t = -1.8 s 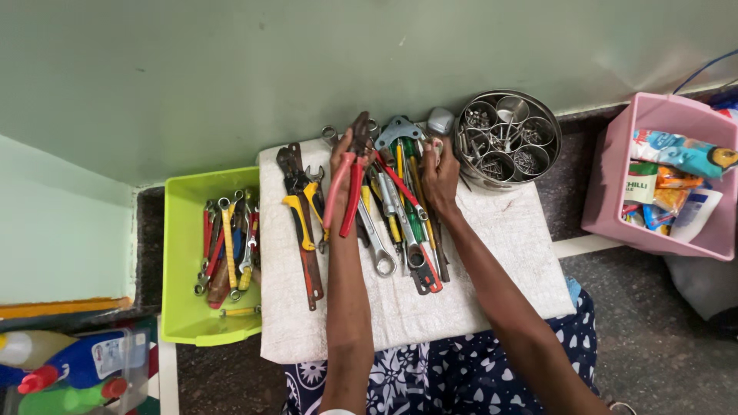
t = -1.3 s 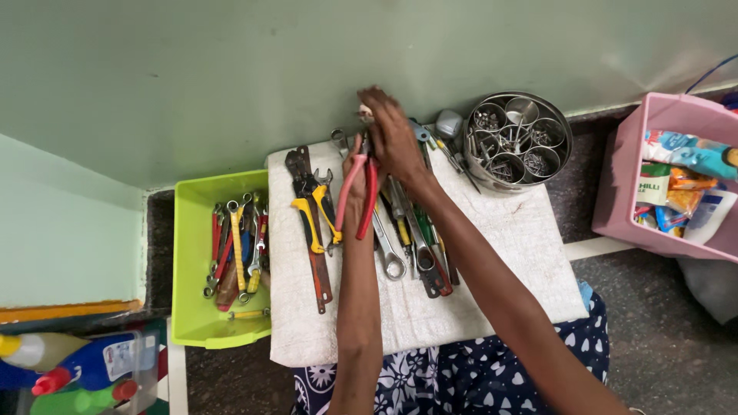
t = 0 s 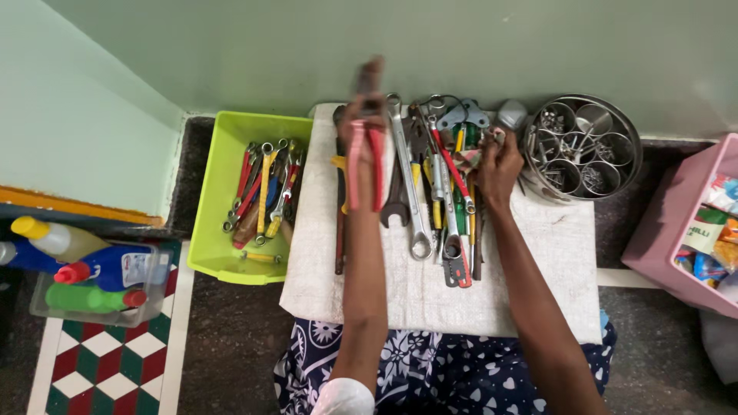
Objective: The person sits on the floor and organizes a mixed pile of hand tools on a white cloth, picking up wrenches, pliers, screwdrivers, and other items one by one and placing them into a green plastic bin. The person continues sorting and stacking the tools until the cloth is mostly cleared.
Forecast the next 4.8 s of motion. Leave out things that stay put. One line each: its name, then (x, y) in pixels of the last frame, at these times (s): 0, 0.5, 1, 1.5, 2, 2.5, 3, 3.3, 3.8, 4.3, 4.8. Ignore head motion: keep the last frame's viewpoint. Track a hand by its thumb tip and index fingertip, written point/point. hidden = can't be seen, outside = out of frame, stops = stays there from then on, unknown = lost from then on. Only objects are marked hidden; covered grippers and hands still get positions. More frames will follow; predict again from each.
red-handled pliers: (367, 133) (266, 197) stops
yellow and black cutters: (341, 161) (341, 161) (341, 161) (360, 161) (378, 147) (378, 144) (372, 142) (375, 157) (379, 148) (344, 144) (259, 207)
small wiping rag: (473, 156) (469, 157) (475, 154) (472, 157) (470, 160) (366, 135) (342, 170) (386, 169) (453, 166) (474, 174) (474, 175)
left hand: (356, 97)/(374, 68) (270, 161)/(255, 149) (291, 130)/(278, 128) (363, 134)/(339, 116) (365, 103)/(390, 96) (374, 102)/(394, 79) (366, 98)/(386, 71) (371, 100)/(385, 70) (374, 103)/(393, 72) (319, 92)/(335, 68) (282, 170)/(270, 150)
right hand: (492, 139)/(488, 134) (488, 137)/(485, 135) (494, 137)/(488, 135) (493, 138)/(488, 136) (494, 140)/(496, 138) (373, 146)/(366, 121) (363, 181)/(338, 170) (378, 111)/(354, 96) (466, 139)/(456, 128) (495, 143)/(484, 137) (496, 142)/(486, 138)

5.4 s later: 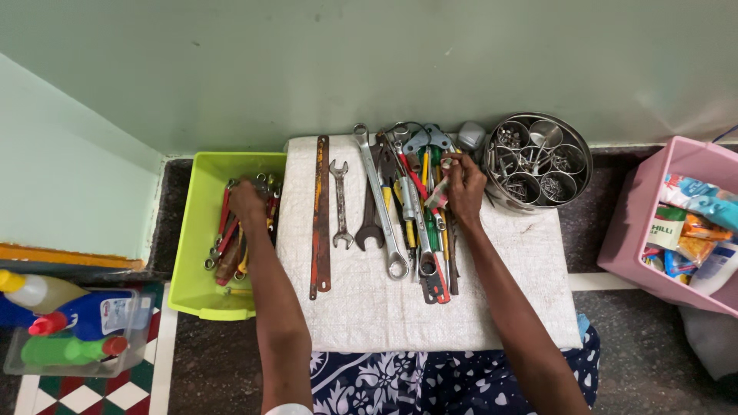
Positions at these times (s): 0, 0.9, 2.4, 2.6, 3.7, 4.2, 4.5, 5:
small wiping rag: (438, 193) (436, 191) (316, 199) (321, 144) (436, 160) stops
small silver open-ended wrench: (340, 205) (339, 187) (341, 170) (345, 183) hidden hidden hidden hidden
left hand: (260, 186)/(248, 181) (344, 151)/(344, 146) (313, 131)/(323, 106) (312, 131)/(331, 105) (216, 134)/(230, 138) (259, 187)/(247, 183) (263, 171)/(250, 166) (332, 159)/(315, 154)
right hand: (457, 160)/(446, 158) (453, 159)/(443, 157) (323, 202)/(308, 187) (338, 156)/(324, 140) (457, 159)/(451, 164) stops

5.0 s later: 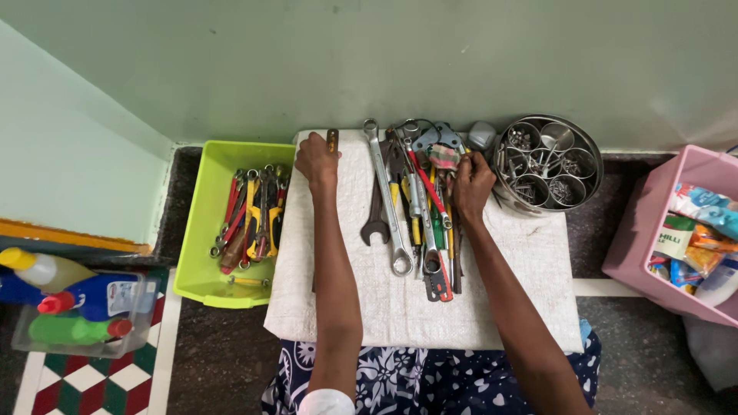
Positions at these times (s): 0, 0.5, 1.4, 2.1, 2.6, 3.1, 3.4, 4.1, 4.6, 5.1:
small wiping rag: (445, 157) (445, 157) (426, 165) (355, 212) (360, 206) (287, 238) (250, 251) hidden hidden (358, 212)
rusty hacksaw blades: (326, 202) (342, 206) (354, 194) (349, 188) (345, 194) (245, 221) (223, 235) (220, 220) stops
long silver ring spanner: (386, 198) (386, 198) (386, 198) (386, 198) (386, 198) (386, 198) (386, 198) (386, 198) (381, 196) (354, 201)
left hand: (339, 152)/(322, 146) (348, 145)/(338, 138) (325, 134)/(343, 113) (333, 129)/(344, 113) (330, 131)/(337, 111) (322, 130)/(336, 111) (326, 131)/(339, 114) (330, 131)/(337, 117) (332, 134)/(333, 119) (338, 132)/(337, 107)
right hand: (467, 156)/(460, 161) (464, 153)/(458, 163) (429, 162)/(432, 150) (345, 213)/(351, 194) (352, 190)/(361, 181) (265, 215)/(267, 213) (233, 232)/(237, 234) (384, 171)/(388, 169) (378, 192)/(385, 182) (348, 185)/(351, 175)

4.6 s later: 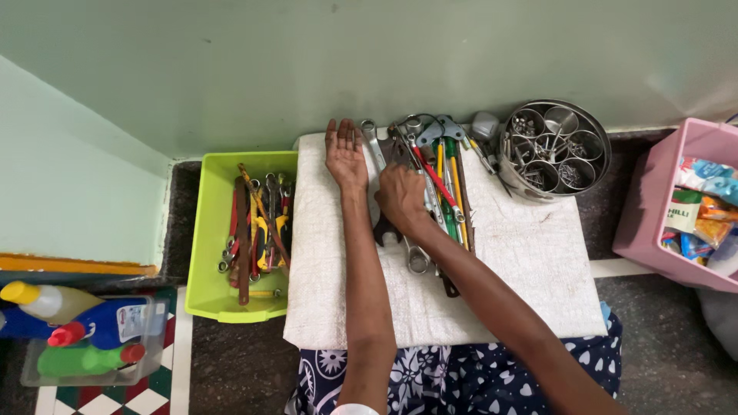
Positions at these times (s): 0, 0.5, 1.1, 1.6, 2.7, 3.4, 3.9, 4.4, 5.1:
small wiping rag: hidden (368, 212) (332, 165) (344, 251) (268, 285) (267, 256) hidden hidden (451, 180)
long silver ring spanner: (391, 194) (366, 202) (355, 212) (351, 200) (248, 259) (267, 229) (246, 235) stops
small shiny metal part: hidden hidden hidden hidden hidden hidden hidden (397, 136) (339, 144)
left hand: (333, 136)/(333, 121) (341, 133)/(337, 108) (337, 138)/(344, 113) (330, 133)/(335, 113) (338, 177)/(348, 158) (379, 261)/(377, 246) (336, 133)/(340, 118) (368, 128)/(376, 120) (327, 130)/(347, 128)
right hand: (386, 190)/(392, 179) (357, 186)/(359, 176) (345, 166)/(335, 130) (362, 259)/(343, 253) (354, 140)/(356, 121) (365, 131)/(359, 119) (410, 196)/(425, 162) (398, 145)/(411, 127) (470, 147)/(461, 160)

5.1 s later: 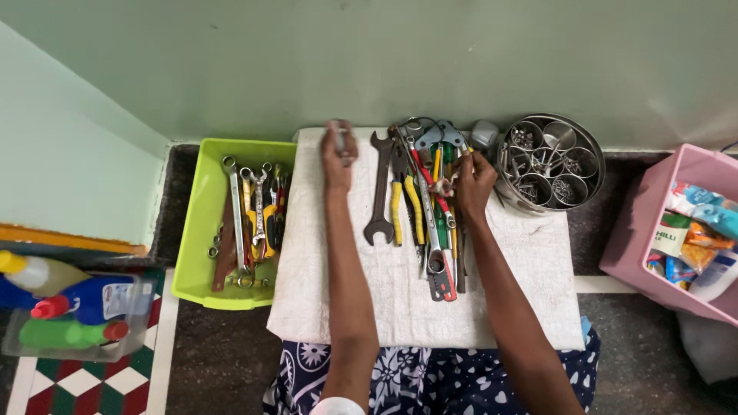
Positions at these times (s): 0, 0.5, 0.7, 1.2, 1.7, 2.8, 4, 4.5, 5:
small wiping rag: (445, 186) (448, 187) (447, 189) (448, 188) (446, 189) (446, 187) (353, 174) (333, 229) (266, 245)
small shiny metal part: (339, 141) (271, 171) (278, 172) hidden hidden hidden hidden hidden hidden
large dark open-ended wrench: (381, 188) (381, 188) (381, 188) (381, 188) (381, 188) (377, 184) (351, 175) (297, 191) (265, 202)
left hand: (329, 126)/(348, 126) (279, 176)/(269, 176) (278, 174)/(276, 178) (278, 179)/(277, 177) (357, 139)/(343, 133) (367, 145)/(365, 133) (334, 134)/(349, 114) (328, 130)/(349, 112) (352, 265)/(351, 250)
right hand: (466, 155)/(457, 167) (472, 156)/(461, 166) (472, 156)/(461, 167) (472, 157)/(461, 170) (471, 155)/(459, 167) (471, 155)/(461, 166) (345, 178)/(368, 153) (297, 227)/(298, 206) (252, 233)/(269, 214)

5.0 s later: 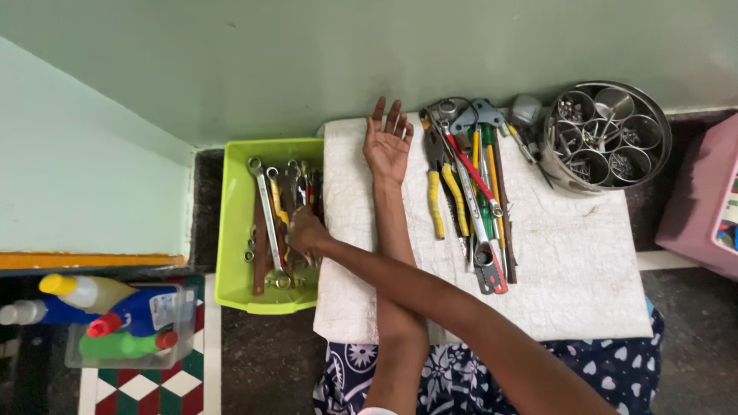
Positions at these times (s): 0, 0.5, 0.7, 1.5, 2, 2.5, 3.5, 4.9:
small wiping rag: (302, 251) hidden hidden hidden (375, 150) (361, 192) (388, 256) (534, 203)
yellow-handled pliers: (439, 178) (439, 178) (439, 178) (427, 194) (399, 198) (390, 176) (324, 212) (319, 218)
left hand: (397, 270)/(392, 254) (385, 170)/(388, 155) (366, 122)/(375, 106) (375, 125)/(384, 106) (382, 140)/(399, 103) (357, 126)/(372, 96) (356, 130)/(383, 100) (399, 125)/(404, 116)
right hand: (287, 241)/(302, 220) (299, 242)/(286, 227) (385, 178)/(391, 174) (409, 186)/(434, 162) (378, 167)/(376, 141) (385, 207)/(365, 179) (335, 223)/(342, 215) (476, 190)/(484, 182)

